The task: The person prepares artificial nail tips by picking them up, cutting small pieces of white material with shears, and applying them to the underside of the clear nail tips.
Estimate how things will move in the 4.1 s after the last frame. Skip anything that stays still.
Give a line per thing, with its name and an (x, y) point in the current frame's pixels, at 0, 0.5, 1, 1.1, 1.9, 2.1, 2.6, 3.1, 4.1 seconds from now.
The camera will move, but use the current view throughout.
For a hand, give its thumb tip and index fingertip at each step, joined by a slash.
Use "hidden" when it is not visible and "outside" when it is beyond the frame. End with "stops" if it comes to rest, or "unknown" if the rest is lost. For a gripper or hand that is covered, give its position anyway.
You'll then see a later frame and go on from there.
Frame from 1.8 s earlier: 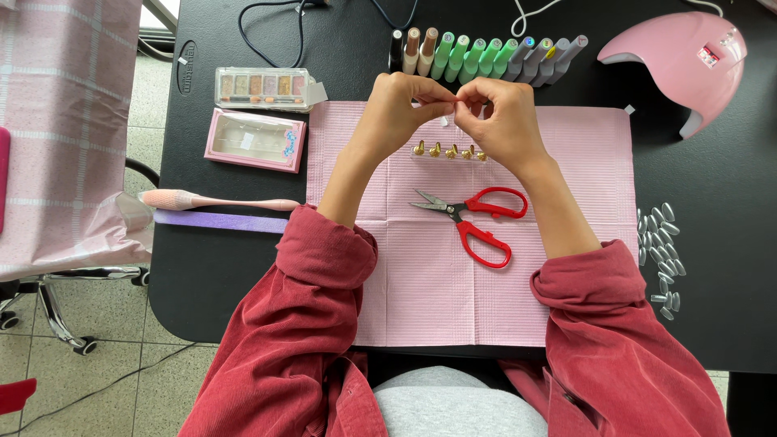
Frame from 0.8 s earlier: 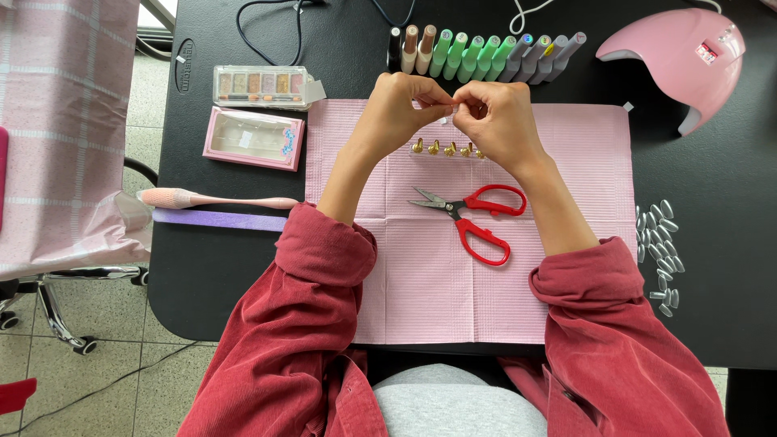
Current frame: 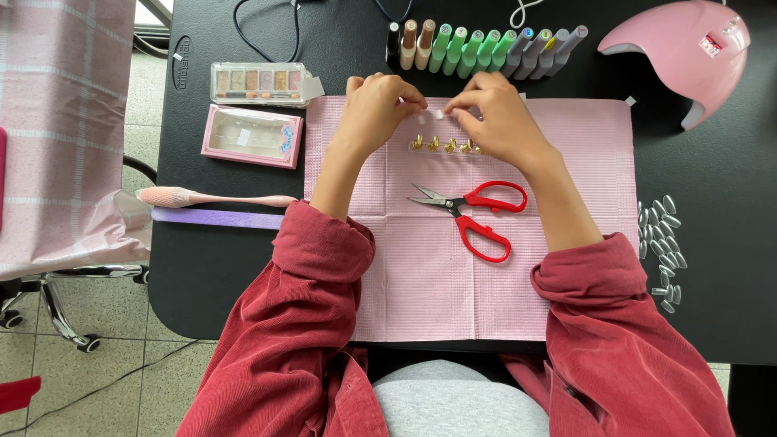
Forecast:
red-handled shears: (471, 212) (471, 212) (471, 212) (467, 214) (465, 213) (467, 210) (480, 197) (522, 119) (514, 120)
white adhesive sheet: (313, 87) (313, 87) (313, 87) (313, 87) (313, 86) (320, 84) (373, 76) (445, 84) (453, 99)
clear glitter palette: (257, 84) (257, 84) (257, 84) (257, 84) (257, 84) (256, 84) (278, 84) stops
left hand: (417, 106)/(424, 113) (362, 85)/(378, 81) (312, 86)/(322, 55) (307, 86)/(307, 51) (311, 82)/(318, 81) (320, 76)/(320, 75) (370, 72)/(375, 61) (448, 85)/(443, 85) (459, 94)/(455, 100)
right hand: (454, 112)/(442, 114) (473, 116)/(464, 121) (463, 221)/(477, 195) (466, 221)/(473, 189) (486, 217)/(462, 188) (484, 207)/(464, 195) (503, 210)/(464, 185) (489, 166)/(510, 106) (486, 157)/(502, 113)

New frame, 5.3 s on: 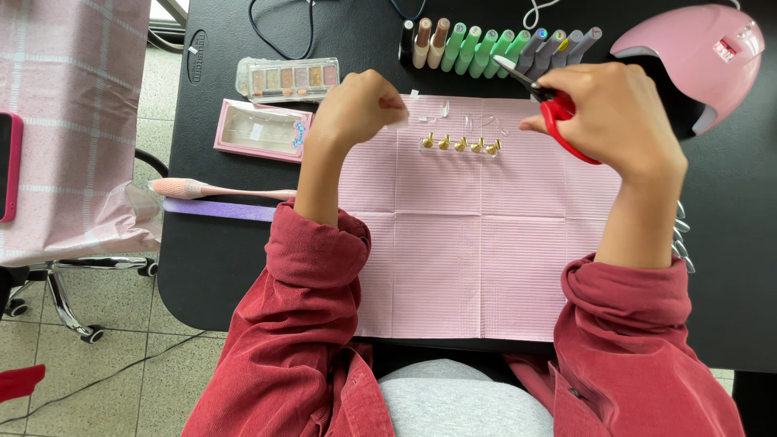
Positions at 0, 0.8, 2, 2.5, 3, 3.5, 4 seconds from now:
red-handled shears: (549, 104) (524, 128) (520, 145) (530, 142) (532, 120) stops
small white adhesive piece: (504, 62) (470, 100) (463, 110) (480, 87) (474, 42) (482, 50) (485, 47)
left hand: (393, 117)/(398, 123) (391, 107)/(401, 115) (463, 106)/(456, 111) (476, 82)/(478, 88) (454, 46)/(469, 56) (462, 54)/(474, 68) (466, 55)/(479, 64)
right hand: (523, 124)/(545, 90) (500, 154)/(508, 114) (513, 210)/(502, 133) (521, 220)/(523, 137) (493, 149)/(518, 114) (491, 137)/(526, 120) (490, 133)/(520, 114)

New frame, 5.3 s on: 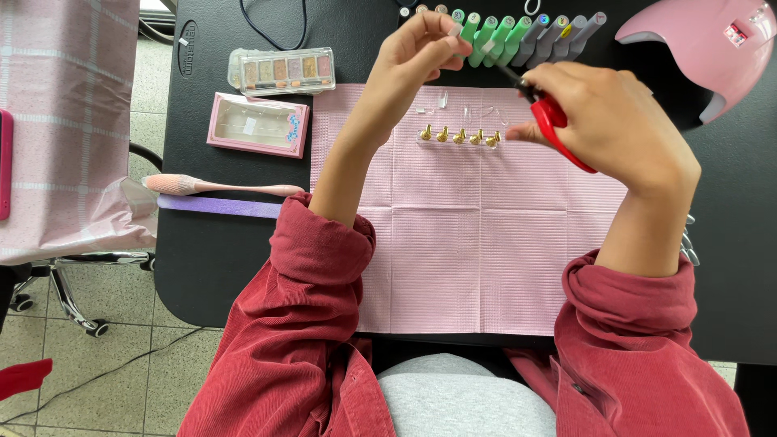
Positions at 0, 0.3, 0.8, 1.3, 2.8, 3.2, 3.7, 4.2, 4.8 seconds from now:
red-handled shears: (543, 107) (530, 121) (524, 161) (473, 185) (482, 188) stops
clear nail tip: (466, 112) (466, 112) (466, 112) (466, 112) (466, 112) (474, 98) (476, 84) (475, 86) (485, 80)
small white adhesive piece: (455, 30) (459, 41) (421, 29) (420, 24) (447, 51) (443, 53) (447, 51) (440, 46) (442, 46)
small white adhesive piece: hidden (470, 71) (446, 44) (448, 46) (456, 72) (453, 73) (471, 80) (476, 80) (481, 81)
left hand: (453, 40)/(455, 40) (466, 68)/(458, 50) (444, 47)/(432, 40) (441, 42)/(424, 36) (453, 70)/(445, 61) (450, 72)/(441, 62) (470, 77)/(449, 57) stops
right hand: (506, 135)/(526, 87) (497, 155)/(510, 103) (522, 199)/(495, 152) (496, 196)/(481, 181) (469, 128)/(471, 102) (466, 100)/(479, 85) (471, 78)/(485, 76) (479, 91)/(486, 73) (486, 79)/(488, 79)

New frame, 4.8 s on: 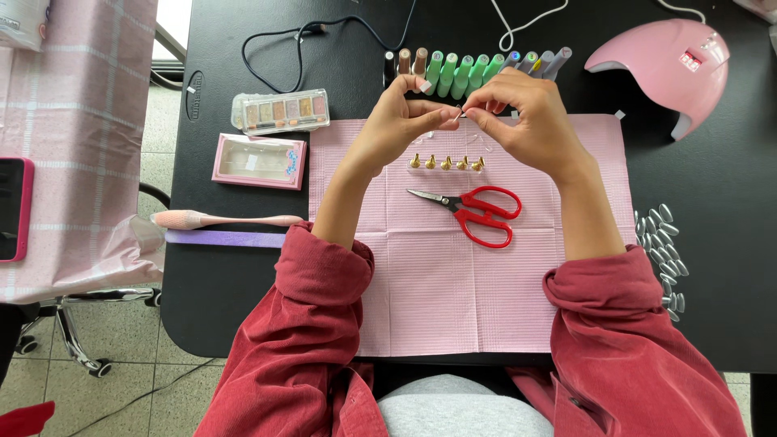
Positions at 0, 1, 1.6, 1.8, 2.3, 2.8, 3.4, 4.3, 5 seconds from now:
clear nail tip: (461, 114) (455, 118) (455, 116) (456, 115) (461, 119) (462, 121) (454, 122) (457, 125) (445, 142)
small white adhesive piece: (424, 85) (426, 85) (425, 85) (424, 83) (426, 80) (427, 84) (429, 90) (430, 92) (434, 98)
small white adhesive piece: (460, 114) (454, 120) hidden hidden hidden hidden hidden hidden (445, 142)
left hand: (447, 111)/(429, 92) (448, 111)/(427, 93) (452, 117)/(426, 92) (448, 111)/(426, 90) (461, 123)/(428, 90) (461, 126)/(425, 95) (450, 120)/(435, 95) (449, 129)/(434, 99) (434, 122)/(432, 104)
right hand: (463, 113)/(466, 112) (456, 113)/(459, 110) (453, 110)/(459, 110) (453, 108)/(468, 108) (462, 114)/(464, 94) (466, 113)/(476, 90) (455, 124)/(465, 93) (460, 127)/(470, 94) (456, 118)/(453, 117)

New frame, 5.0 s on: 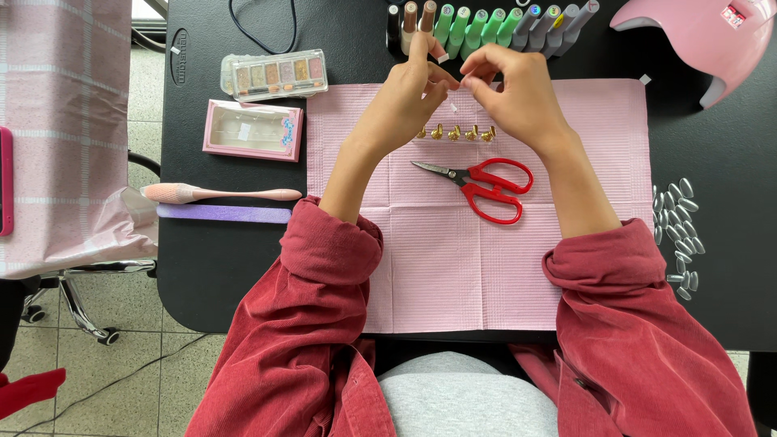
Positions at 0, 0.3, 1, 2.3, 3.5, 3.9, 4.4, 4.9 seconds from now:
small white adhesive piece: (442, 57) (456, 64) hidden (479, 43) (463, 64) (462, 69) hidden hidden
left hand: (441, 85)/(440, 64) (449, 91)/(453, 69) (441, 88)/(451, 60) (449, 76)/(440, 59) (468, 79)/(458, 61) (471, 82)/(460, 66) stops
right hand: (465, 80)/(462, 80) (459, 68)/(460, 64) (487, 104)/(478, 80) (477, 60)/(488, 46) (467, 63)/(470, 67) (466, 64)/(470, 68) (463, 64)/(498, 57) (466, 63)/(485, 48)

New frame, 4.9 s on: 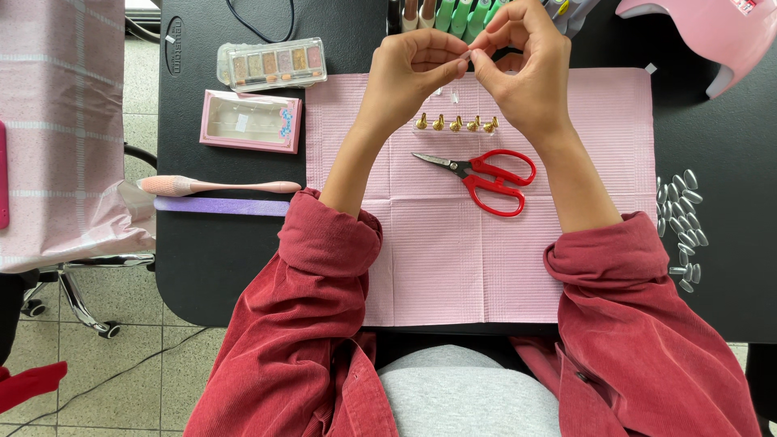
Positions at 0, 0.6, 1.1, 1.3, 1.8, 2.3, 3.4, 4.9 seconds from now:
red-handled shears: (480, 175) (480, 175) (480, 175) (480, 175) (480, 175) (480, 175) (477, 178) (522, 86)
white adhesive sheet: hidden hidden hidden hidden hidden (391, 104) (384, 103) (432, 57)
clear nail tip: (467, 57) (469, 68) (477, 69) (472, 61) (460, 74) (480, 77) (475, 95) (475, 95)
small white adhesive piece: hidden hidden hidden (472, 61) (476, 70) (480, 77) (475, 95) (475, 95)
left hand: (471, 67)/(467, 53) (475, 76)/(470, 35) (479, 83)/(473, 35) (466, 63)/(466, 44) (453, 78)/(456, 78) (392, 76)/(410, 79) (380, 116)/(380, 97) (431, 57)/(424, 58)
right hand: (470, 50)/(490, 34) (470, 61)/(500, 26) (490, 55)/(505, 37) (482, 52)/(507, 21) (459, 78)/(477, 40) (485, 74)/(478, 75) (490, 193)/(480, 148) (512, 138)/(512, 62)

